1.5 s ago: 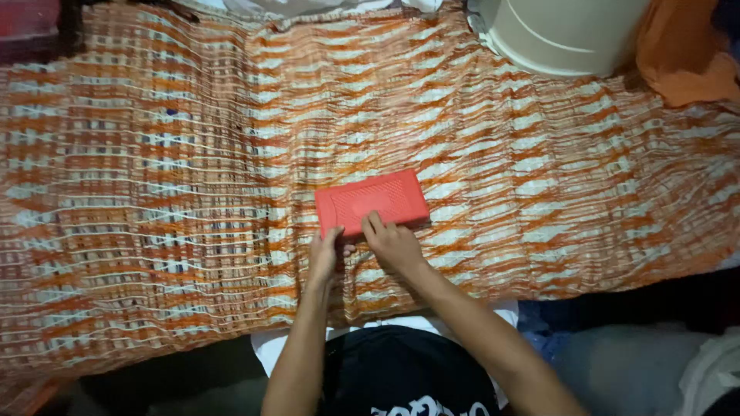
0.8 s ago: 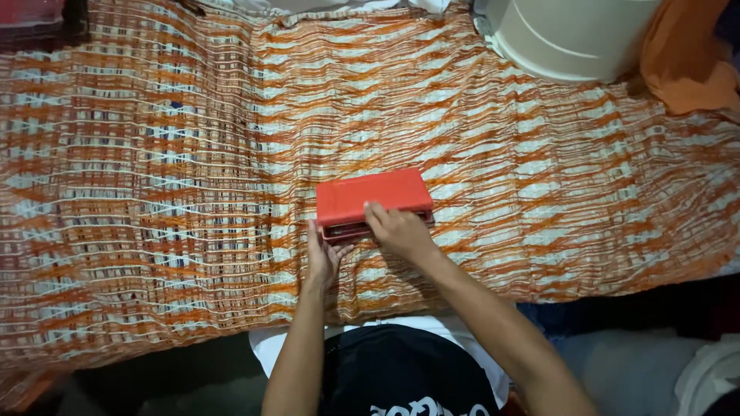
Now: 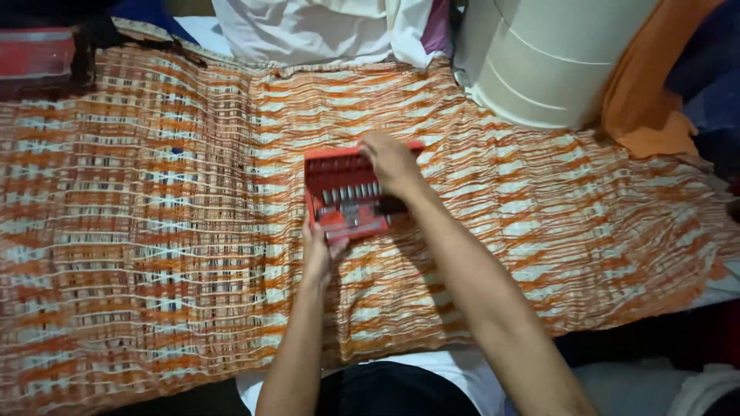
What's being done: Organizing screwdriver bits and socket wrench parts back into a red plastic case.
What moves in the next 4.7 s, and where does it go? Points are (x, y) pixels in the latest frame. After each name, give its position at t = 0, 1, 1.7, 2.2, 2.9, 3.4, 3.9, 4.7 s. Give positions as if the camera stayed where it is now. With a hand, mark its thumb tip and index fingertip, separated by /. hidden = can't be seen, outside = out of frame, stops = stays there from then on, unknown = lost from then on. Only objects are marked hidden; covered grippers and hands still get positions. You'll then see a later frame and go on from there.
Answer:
red plastic tool case: (358, 193) (374, 211) (377, 192) (415, 146) (432, 223) stops
steel extension bar: hidden hidden hidden (373, 192) (412, 262) (412, 262) (407, 264) (329, 215)
long steel bar: hidden hidden hidden (377, 200) (417, 267) (417, 267) (417, 267) (404, 271)
left hand: (314, 221)/(311, 212) (317, 203)/(320, 196) (316, 217)/(313, 210) (329, 237)/(313, 223) (329, 244)/(318, 228) (396, 262)/(396, 251) (396, 269)/(390, 260) (331, 256)/(321, 243)
right hand: (360, 148)/(365, 147) (399, 230)/(387, 224) (401, 184)/(391, 172) (447, 94)/(450, 93) (426, 176)/(427, 176) (418, 220)/(419, 223) (429, 268)/(430, 261) (400, 251)/(403, 246)

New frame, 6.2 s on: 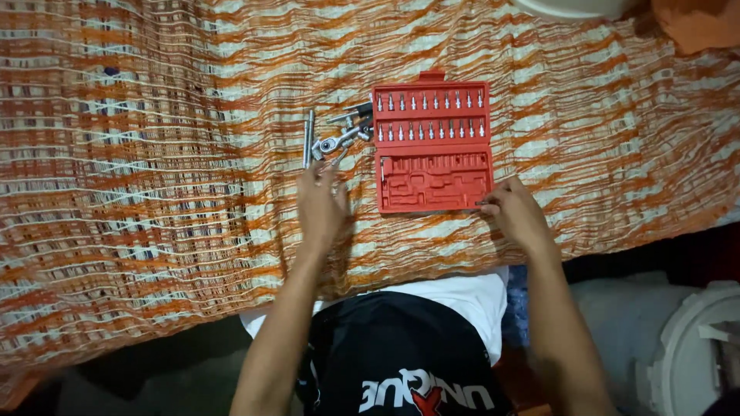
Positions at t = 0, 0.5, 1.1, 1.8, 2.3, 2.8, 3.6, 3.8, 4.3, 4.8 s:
red plastic tool case: (432, 148) (433, 157) (429, 174) (433, 175) (430, 177) (427, 178) (429, 192) (435, 189) (430, 198) (430, 198)
left hand: (343, 186)/(333, 169) (397, 221)/(387, 218) (390, 222)/(382, 206) (383, 200)/(379, 198) (347, 150)/(334, 137) (397, 207)/(390, 188) (397, 200)/(402, 174) (396, 201)/(404, 177) (363, 184)/(362, 179) (342, 186)/(337, 167)
right hand: (485, 208)/(489, 201) (481, 213)/(487, 208) (389, 195)/(391, 190) (400, 195)/(397, 186) (418, 157)/(428, 153) (408, 161)/(432, 152) (411, 178)/(418, 173) (416, 184)/(416, 175) (432, 167)/(431, 159) (382, 139)/(378, 121)

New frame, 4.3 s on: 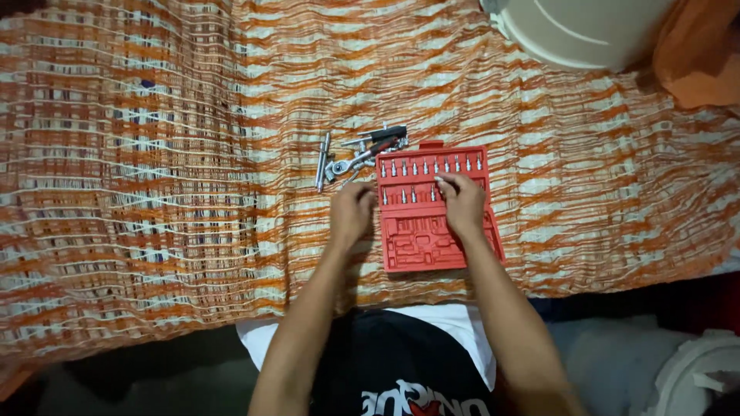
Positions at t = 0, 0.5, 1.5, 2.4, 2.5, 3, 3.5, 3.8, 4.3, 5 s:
left hand: (372, 195)/(372, 190) (352, 195)/(349, 176) (387, 201)/(386, 195) (333, 178)/(323, 167) (330, 179)/(321, 161) (390, 194)/(398, 173) (388, 186)/(389, 180) (382, 179)/(380, 175) (336, 182)/(324, 160) (380, 235)/(366, 198)
right hand: (440, 183)/(439, 175) (394, 153)/(391, 135) (397, 196)/(408, 191) (364, 187)/(365, 175) (376, 174)/(379, 161) (399, 180)/(405, 173) (397, 186)/(403, 179) (402, 179)/(403, 176) (373, 170)/(376, 160) (355, 170)/(361, 167)

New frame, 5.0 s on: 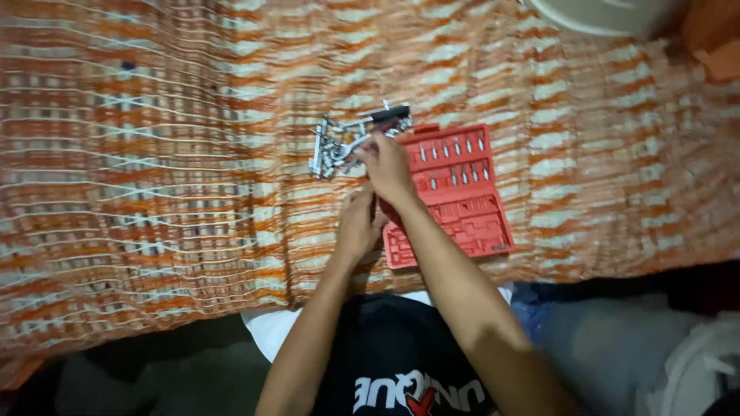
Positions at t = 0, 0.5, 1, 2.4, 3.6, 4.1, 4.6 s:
left hand: (388, 220)/(372, 182) (389, 223)/(373, 187) (388, 222)/(373, 186) (390, 222)/(373, 187) (458, 162)/(457, 149) (433, 180)/(436, 164) (425, 188)/(426, 181)
right hand: (361, 152)/(367, 148) (413, 159)/(425, 153) (428, 151)/(430, 149) (455, 160)/(451, 149) (465, 191)/(468, 179) (456, 178)/(467, 174) (451, 180)/(461, 177)

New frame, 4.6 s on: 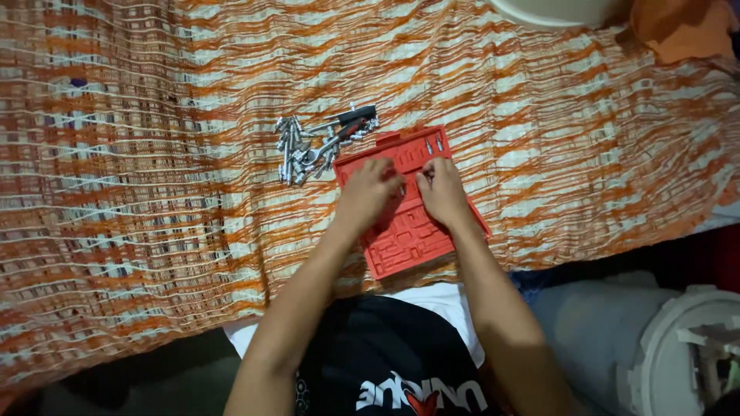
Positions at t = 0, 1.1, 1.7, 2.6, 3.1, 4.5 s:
left hand: (392, 183)/(393, 176) (354, 165)/(343, 142) (286, 140)/(290, 133) (357, 153)/(353, 144) (358, 197)/(358, 177) (363, 204)/(364, 189)
right hand: (419, 174)/(429, 170) (425, 173)/(426, 168) (431, 156)/(439, 162) (425, 141)/(429, 139) (430, 136)/(442, 131) (457, 147)/(449, 136)

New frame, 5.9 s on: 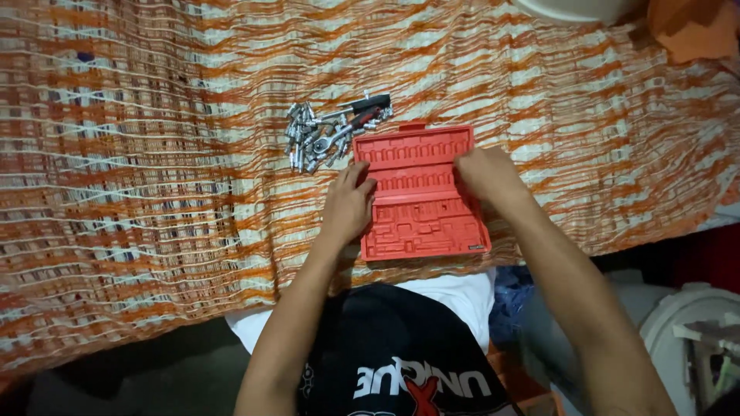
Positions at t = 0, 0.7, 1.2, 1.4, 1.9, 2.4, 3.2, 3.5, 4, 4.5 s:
red plastic tool case: (420, 193) (411, 193) (497, 176) (483, 180) (445, 166) (438, 159) (434, 149) stops
ratchet wrench with red and black handle: (349, 128) (349, 128) (349, 128) (353, 142) (339, 120) (280, 118) (268, 115) stops
black-handled socket driver: (355, 107) (355, 107) (355, 107) (374, 112) (307, 128) (247, 143) (235, 136) stops
left hand: (372, 196)/(373, 182) (363, 189)/(363, 173) (386, 149)/(389, 123) (399, 147)/(407, 124) (352, 134)/(350, 122) (302, 148)/(293, 129) (286, 228)/(270, 204) (292, 228)/(276, 204) (290, 223)/(272, 198) (270, 178)/(261, 171)
right hand: (466, 171)/(466, 169) (424, 148)/(433, 124) (548, 187)/(554, 184) (532, 195)/(538, 193) (502, 164)/(505, 158) (493, 157)/(498, 151) (347, 129)/(345, 122) (321, 155)/(315, 149) (347, 207)/(341, 192) (330, 221)/(324, 204)

